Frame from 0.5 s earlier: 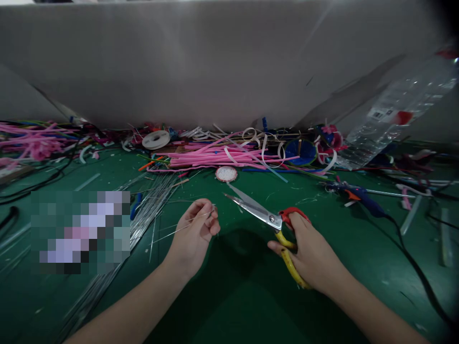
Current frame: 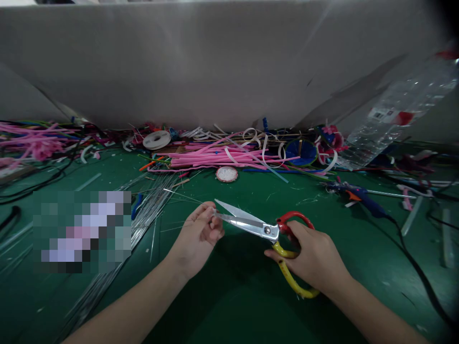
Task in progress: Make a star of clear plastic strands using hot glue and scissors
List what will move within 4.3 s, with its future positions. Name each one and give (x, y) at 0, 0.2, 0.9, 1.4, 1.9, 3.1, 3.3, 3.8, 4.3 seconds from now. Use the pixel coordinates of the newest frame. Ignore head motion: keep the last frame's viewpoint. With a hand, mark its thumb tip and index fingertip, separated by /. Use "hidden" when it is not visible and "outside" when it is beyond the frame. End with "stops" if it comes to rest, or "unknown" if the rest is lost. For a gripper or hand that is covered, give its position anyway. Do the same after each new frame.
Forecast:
scissors with red and yellow handles: (268, 230) (267, 233) (270, 239) (270, 241) (271, 245) (275, 239) (275, 239) (285, 214) (273, 227)
star of clear plastic strands: (202, 213) (202, 215) (203, 218) (204, 221) (204, 226) (199, 227) (199, 227) (202, 216) (202, 215)
left hand: (215, 208)/(213, 209) (215, 212)/(214, 218) (213, 224)/(212, 231) (214, 230)/(213, 233) (213, 238)/(214, 240) (213, 230)/(210, 232) (214, 228)/(209, 231) (217, 210)/(212, 213) (211, 206)/(209, 205)
right hand: (269, 253)/(284, 235) (269, 254)/(285, 237) (273, 253)/(290, 238) (276, 252)/(289, 237) (277, 252)/(296, 246) (291, 239)/(301, 241) (289, 239)/(303, 244) (282, 233)/(301, 233) (273, 249)/(292, 236)

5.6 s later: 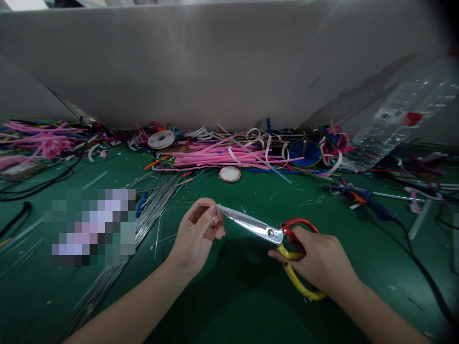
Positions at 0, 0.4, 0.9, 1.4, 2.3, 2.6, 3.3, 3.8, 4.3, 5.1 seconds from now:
scissors with red and yellow handles: (271, 233) (271, 231) (281, 224) (271, 238) (271, 240) (271, 239) (272, 237) (280, 230) (281, 218) (295, 206)
star of clear plastic strands: (206, 214) (207, 213) (207, 215) (206, 215) (204, 216) (204, 216) (204, 216) (207, 214) (210, 207) (255, 215)
left hand: (216, 209)/(214, 207) (217, 207)/(214, 207) (218, 210)/(215, 210) (218, 213)/(216, 216) (214, 212)/(212, 218) (215, 211)/(213, 219) (216, 210)/(213, 217) (218, 208)/(214, 211) (224, 212)/(224, 213) (233, 231)/(236, 224)
right hand: (274, 254)/(294, 243) (274, 254)/(294, 246) (275, 249)/(292, 242) (272, 261)/(294, 249) (273, 263)/(294, 251) (274, 260)/(294, 250) (277, 254)/(297, 247) (279, 250)/(302, 247) (279, 239)/(301, 238) (289, 224)/(309, 225)

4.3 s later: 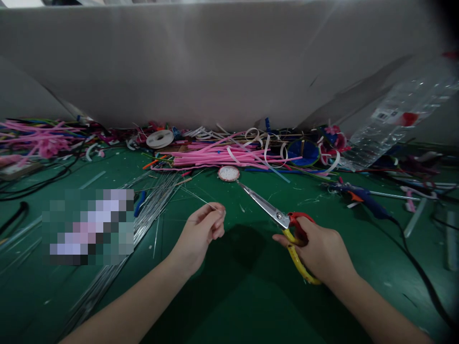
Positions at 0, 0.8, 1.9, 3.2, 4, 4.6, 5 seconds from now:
scissors with red and yellow handles: (280, 217) (293, 205) (299, 210) (284, 226) stops
star of clear plastic strands: (209, 206) (254, 214) (234, 205) (228, 209) stops
left hand: (223, 211)/(223, 212) (232, 230)/(235, 223) (227, 215)/(233, 212) (223, 216)/(228, 218) stops
right hand: (278, 238)/(299, 236) (287, 223)/(307, 224) (292, 227)/(312, 229) (295, 231)/(304, 227) (297, 231)/(306, 229) (296, 230)/(312, 232) (298, 229)/(315, 234)

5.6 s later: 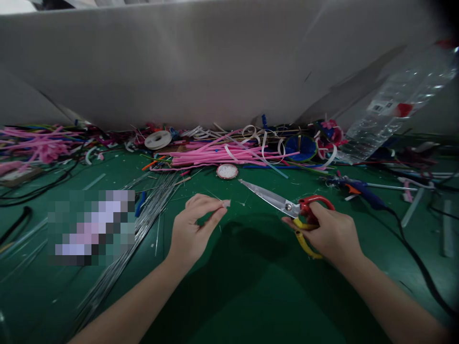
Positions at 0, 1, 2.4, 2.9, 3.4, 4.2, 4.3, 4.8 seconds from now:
scissors with red and yellow handles: (288, 206) (281, 211) (275, 218) (277, 216) (294, 203) (289, 204) (289, 207) (288, 222)
star of clear plastic strands: (224, 204) (225, 197) (231, 206) (233, 204) (235, 203) (226, 208) (226, 209) (230, 216)
left hand: (223, 212)/(229, 206) (224, 207)/(226, 193) (239, 226)/(241, 201) (236, 227)/(235, 198) (233, 223)/(238, 201) (227, 216)/(225, 211) (229, 220)/(225, 214) (234, 229)/(235, 225)
right hand: (291, 220)/(309, 220) (278, 227)/(298, 215) (289, 230)/(300, 224) (290, 227)/(301, 224) (289, 219)/(309, 222) (282, 226)/(298, 215) (281, 226)/(301, 215) (291, 230)/(303, 215)

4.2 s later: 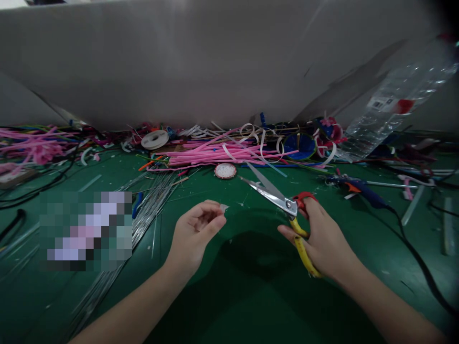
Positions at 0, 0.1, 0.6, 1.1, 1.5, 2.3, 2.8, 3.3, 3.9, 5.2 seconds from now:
scissors with red and yellow handles: (288, 204) (288, 207) (287, 223) (286, 225) (284, 225) (286, 229) (286, 227) (292, 208) (288, 209) (288, 229)
star of clear plastic strands: (222, 209) (222, 210) (227, 218) (220, 210) (216, 213) (219, 219) (218, 217) (216, 205) (229, 212) (240, 238)
left hand: (224, 218)/(222, 213) (225, 222)/(222, 216) (231, 231)/(232, 227) (222, 224)/(222, 217) (218, 225)/(219, 221) (219, 228)/(220, 226) (220, 228)/(220, 224) (216, 214)/(217, 208) (229, 219)/(230, 211) (239, 252)/(243, 243)
right hand: (280, 227)/(297, 215) (280, 227)/(300, 215) (290, 231)/(302, 215) (296, 230)/(302, 216) (295, 230)/(302, 223) (297, 234)/(302, 225) (295, 235)/(302, 225) (293, 224)/(312, 225) (286, 223)/(305, 209) (302, 224)/(312, 222)

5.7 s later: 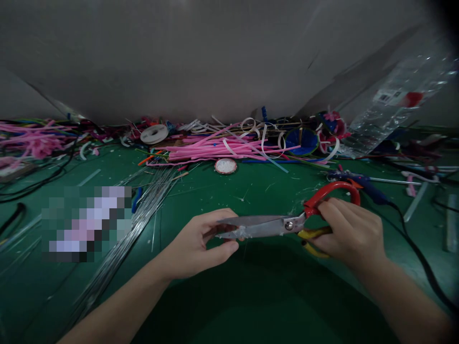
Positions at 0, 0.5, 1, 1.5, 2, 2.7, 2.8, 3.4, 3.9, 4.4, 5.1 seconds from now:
scissors with red and yellow handles: (290, 225) (296, 210) (296, 204) (290, 226) (291, 228) (291, 230) (291, 231) (303, 205) (290, 221) (291, 223) (293, 225)
star of clear plastic strands: (240, 233) (242, 224) (238, 216) (239, 236) (242, 242) (242, 247) (242, 248) (239, 222) (235, 219) (237, 224) (236, 226)
left hand: (235, 243)/(244, 237) (236, 240)/(245, 228) (236, 236)/(242, 216) (237, 251)/(242, 242) (236, 255)/(235, 253) (234, 258)/(239, 257) (236, 259)/(239, 258) (235, 243)/(242, 226) (233, 238)/(233, 224) (236, 242)/(239, 229) (235, 242)/(240, 225)
right hand: (307, 218)/(316, 219) (310, 213)/(319, 216) (288, 219)/(310, 204) (303, 218)/(315, 218) (305, 220)/(316, 219) (313, 218)/(319, 222) (316, 217)/(323, 224) (290, 219)/(311, 202) (303, 217)/(312, 212) (304, 217)/(316, 215) (304, 218)/(320, 217)

